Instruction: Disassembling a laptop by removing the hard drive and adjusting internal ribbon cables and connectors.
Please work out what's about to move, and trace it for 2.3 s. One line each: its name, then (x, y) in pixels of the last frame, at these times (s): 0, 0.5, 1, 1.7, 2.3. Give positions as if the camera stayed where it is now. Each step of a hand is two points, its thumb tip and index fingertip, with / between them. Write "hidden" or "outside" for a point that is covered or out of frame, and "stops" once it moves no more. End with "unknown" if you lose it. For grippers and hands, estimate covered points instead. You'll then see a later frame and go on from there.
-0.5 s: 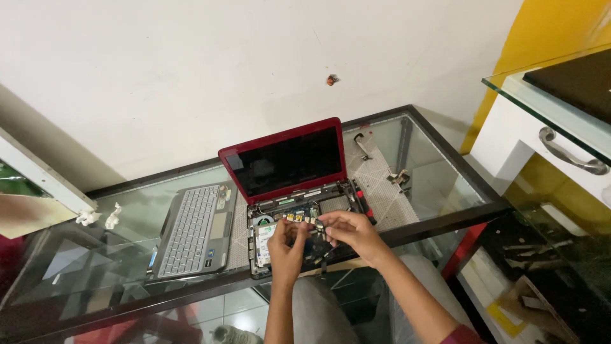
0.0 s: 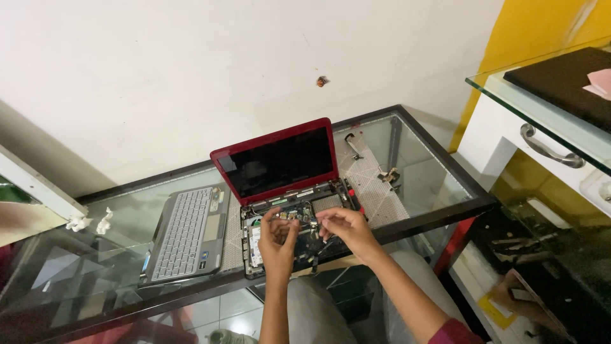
small circuit board with ports and cable: (302, 221) (303, 222) (316, 236) (319, 236) (329, 240)
left hand: (296, 222)/(282, 209) (307, 226)/(292, 218) (307, 238)/(298, 238) (309, 238)/(305, 231) (330, 245)/(329, 231)
right hand: (322, 223)/(314, 218) (321, 225)/(319, 214) (334, 226)/(327, 217) (335, 233)/(329, 221) (331, 241)/(325, 223)

